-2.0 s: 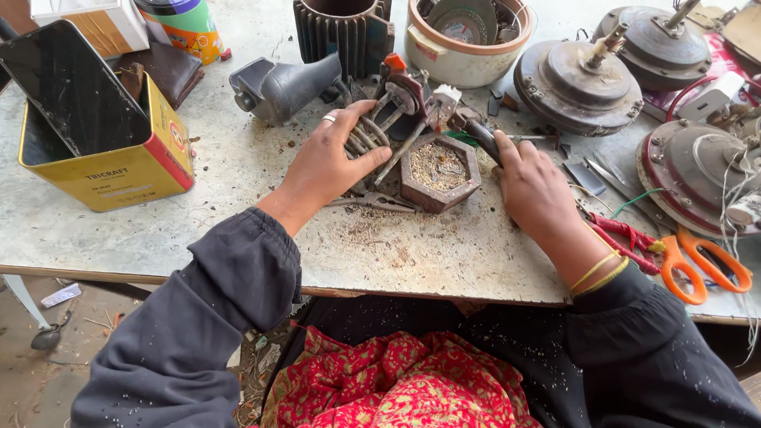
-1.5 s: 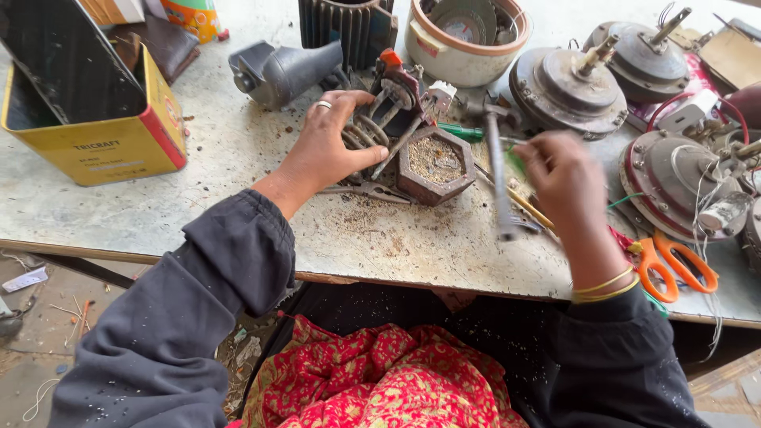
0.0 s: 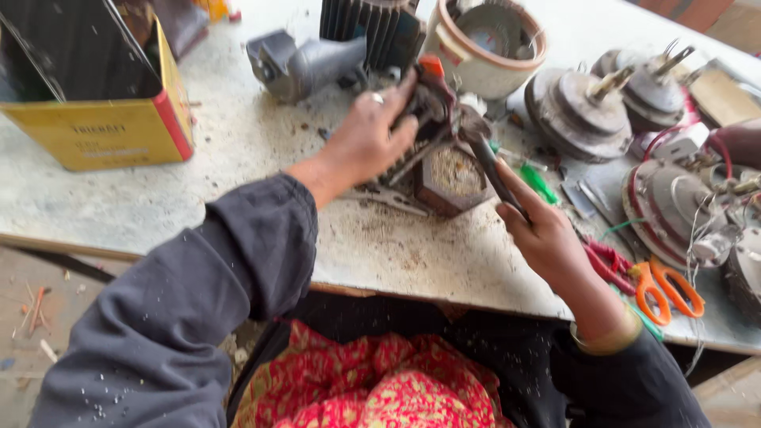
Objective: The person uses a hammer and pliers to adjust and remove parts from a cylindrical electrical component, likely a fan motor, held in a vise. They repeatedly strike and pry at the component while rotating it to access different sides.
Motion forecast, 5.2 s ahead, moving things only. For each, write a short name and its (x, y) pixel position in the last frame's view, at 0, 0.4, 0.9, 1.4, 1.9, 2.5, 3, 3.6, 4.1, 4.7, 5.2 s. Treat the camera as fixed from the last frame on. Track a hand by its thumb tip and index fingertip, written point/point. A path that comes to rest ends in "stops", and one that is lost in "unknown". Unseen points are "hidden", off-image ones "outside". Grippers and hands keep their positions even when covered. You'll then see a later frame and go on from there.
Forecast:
coiled heating element assembly with round bracket: (424, 117) (424, 112) (419, 111) (423, 101) (447, 104) (468, 160) (473, 159) (475, 160) (475, 159) (464, 158) (463, 164)
hammer with dark metal handle: (491, 169) (489, 165) (541, 140) (503, 138) (511, 138) (534, 171) stops
left hand: (414, 122)/(413, 70) (406, 122)/(402, 75) (428, 140)/(400, 82) (419, 142)/(394, 71) (422, 162)/(418, 94) (425, 204)/(448, 131) (428, 200)/(458, 126) (433, 200)/(459, 125) (439, 200)/(462, 125) (423, 192)/(458, 124) (430, 191)/(449, 132)
right hand: (512, 207)/(509, 180) (512, 205)/(516, 165) (543, 179)/(562, 130) (527, 171)/(526, 135) (525, 174)/(537, 139) (524, 208)/(533, 158) (526, 203)/(525, 165) (529, 204)/(526, 166) (525, 205)/(523, 185) (495, 209)/(512, 168) (485, 218)/(503, 173)

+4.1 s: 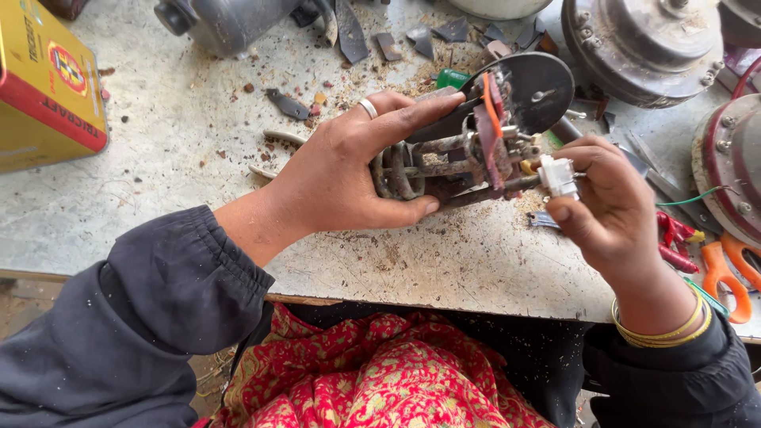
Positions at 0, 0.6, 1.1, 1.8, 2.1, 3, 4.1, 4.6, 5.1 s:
coiled heating element assembly with round bracket: (478, 143) (460, 144) (459, 151) (451, 120) (443, 147) (323, 90) (321, 238) outside (350, 392)
silver long-nose pliers: (370, 183) (370, 183) (370, 183) (370, 183) hidden hidden (529, 290) (466, 311) (506, 347)
left hand: (423, 207)/(452, 100) (404, 192)/(446, 97) (414, 190)/(435, 107) (412, 149)/(422, 68) (406, 170)/(374, 71) (314, 116)/(257, 17) (300, 214)/(263, 178) (287, 423)/(292, 391) (328, 426)/(323, 352)
right hand: (550, 206)/(552, 169) (506, 211)/(535, 152) (493, 220)/(522, 158) (700, 188)/(703, 189) (694, 234)/(689, 206) (365, 207)/(356, 192) (603, 386)/(595, 355) (527, 351)/(521, 339) (465, 327)/(455, 311)

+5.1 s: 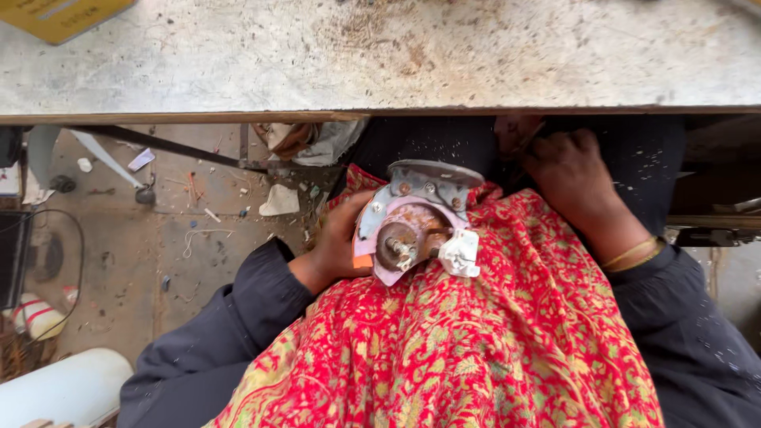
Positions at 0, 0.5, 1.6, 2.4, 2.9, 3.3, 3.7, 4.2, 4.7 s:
coiled heating element assembly with round bracket: (414, 226) (413, 232) (396, 225) (402, 236) (443, 220) (441, 236) (423, 243) (443, 192) (439, 209)
silver long-nose pliers: (583, 179) (636, 208) (520, 309) (515, 288) (523, 279) (520, 287) (512, 303) (524, 259) (502, 228)
left hand: (399, 256)/(383, 192) (398, 239)/(383, 191) (363, 181)/(343, 186) (363, 199)/(338, 200) (372, 187)/(381, 197) (380, 186)/(371, 202) (372, 192)/(370, 191) (417, 228)/(406, 162) (409, 250)/(412, 181)
right hand: (536, 171)/(523, 158) (642, 226)/(616, 236) (571, 346)/(524, 327) (552, 312)/(513, 311) (548, 294)/(505, 294) (533, 310)/(512, 323) (516, 333)/(509, 332) (536, 287)/(529, 273) (505, 246)/(499, 223)

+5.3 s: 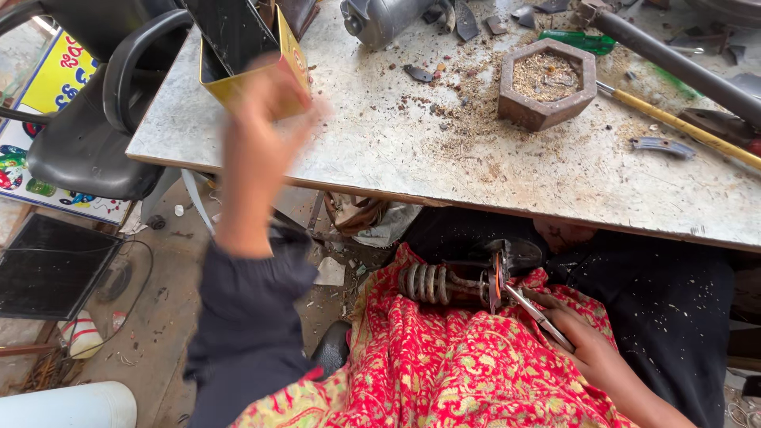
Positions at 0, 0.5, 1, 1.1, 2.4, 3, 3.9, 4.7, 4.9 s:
coiled heating element assembly with round bracket: (470, 283) (470, 283) (470, 283) (470, 283) (509, 266) (518, 227) (521, 275) (514, 292) (512, 291)
silver long-nose pliers: (539, 316) (540, 317) (549, 319) (561, 314) (566, 377) (579, 336) (568, 349) (558, 349) (553, 343)
left hand: (326, 112)/(294, 86) (260, 22)/(190, 8) (374, 239)/(381, 205) (422, 290)/(432, 238) (468, 281)/(474, 224) (491, 296)/(488, 228) (480, 322)/(491, 253) (477, 329)/(484, 264) (477, 336)/(479, 268)
right hand: (540, 338)/(532, 316) (542, 338)/(533, 312) (555, 349)/(553, 328) (569, 342)/(562, 322) (585, 411)/(533, 383) (594, 367)/(547, 335) (582, 387)/(567, 345) (578, 397)/(568, 348) (577, 396)/(570, 341)

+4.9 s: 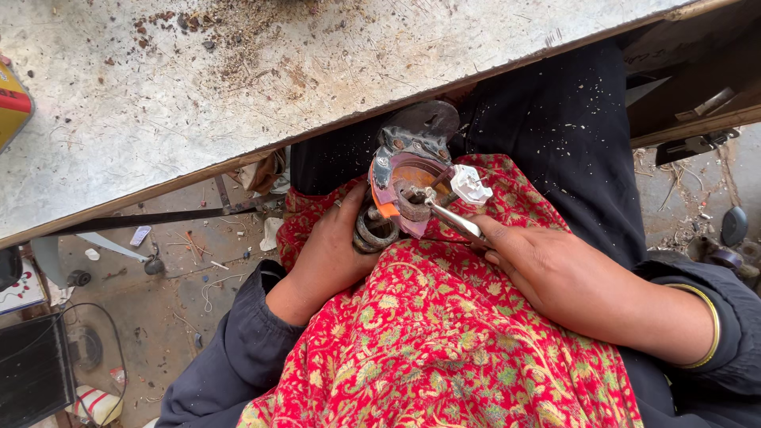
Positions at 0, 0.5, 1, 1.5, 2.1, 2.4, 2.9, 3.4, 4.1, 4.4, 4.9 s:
coiled heating element assembly with round bracket: (411, 184) (414, 185) (423, 185) (418, 160) (428, 153) (427, 151) (427, 147) (437, 151) (437, 157) (439, 164) (451, 164)
silver long-nose pliers: (461, 224) (469, 227) (464, 221) (455, 209) (488, 189) (494, 185) (490, 194) (499, 190) (491, 194) (506, 197) (503, 202)
left hand: (396, 249)/(366, 179) (397, 248)/(379, 180) (417, 250)/(403, 190) (419, 229)/(397, 182) (427, 220)/(389, 152) (426, 218)/(393, 151) (420, 215)/(394, 153) (422, 218)/(400, 156) (426, 222)/(396, 158) (426, 221)/(398, 157) (428, 233)/(415, 156)
right hand: (498, 265)/(477, 213) (479, 253)/(467, 261) (481, 247)/(474, 267) (470, 236)/(461, 261) (496, 217)/(487, 208) (506, 213)/(496, 202) (511, 233)/(488, 198) (528, 233)/(494, 188) (507, 224)/(487, 189) (507, 232)/(503, 222) (515, 244)/(529, 257)

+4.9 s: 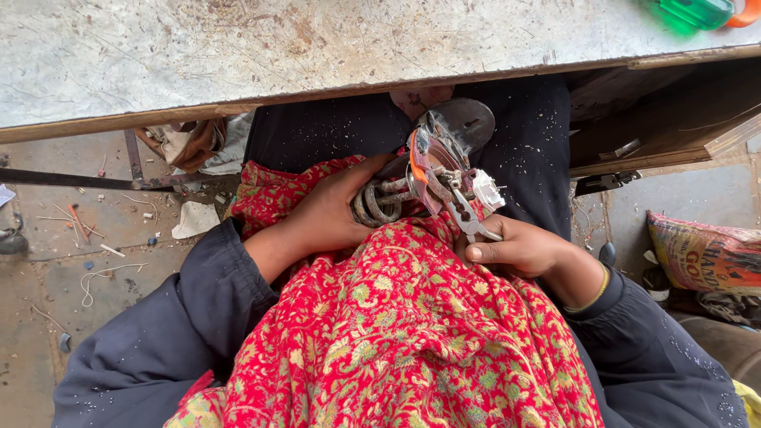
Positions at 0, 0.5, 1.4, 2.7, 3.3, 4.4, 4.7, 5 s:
coiled heating element assembly with round bracket: (426, 170) (422, 160) (441, 149) (394, 2) outside outside outside outside
silver long-nose pliers: (463, 214) (467, 205) (481, 193) (422, 137) (388, 112) outside outside outside
left hand: (395, 235)/(391, 157) (402, 229)/(391, 151) (429, 198)/(407, 129) (332, 52)/outside outside outside outside outside
right hand: (471, 253)/(479, 267) (457, 229)/(461, 240) (477, 202)/(480, 201) (410, 179)/(414, 193) (385, 166)/(395, 197) outside outside outside

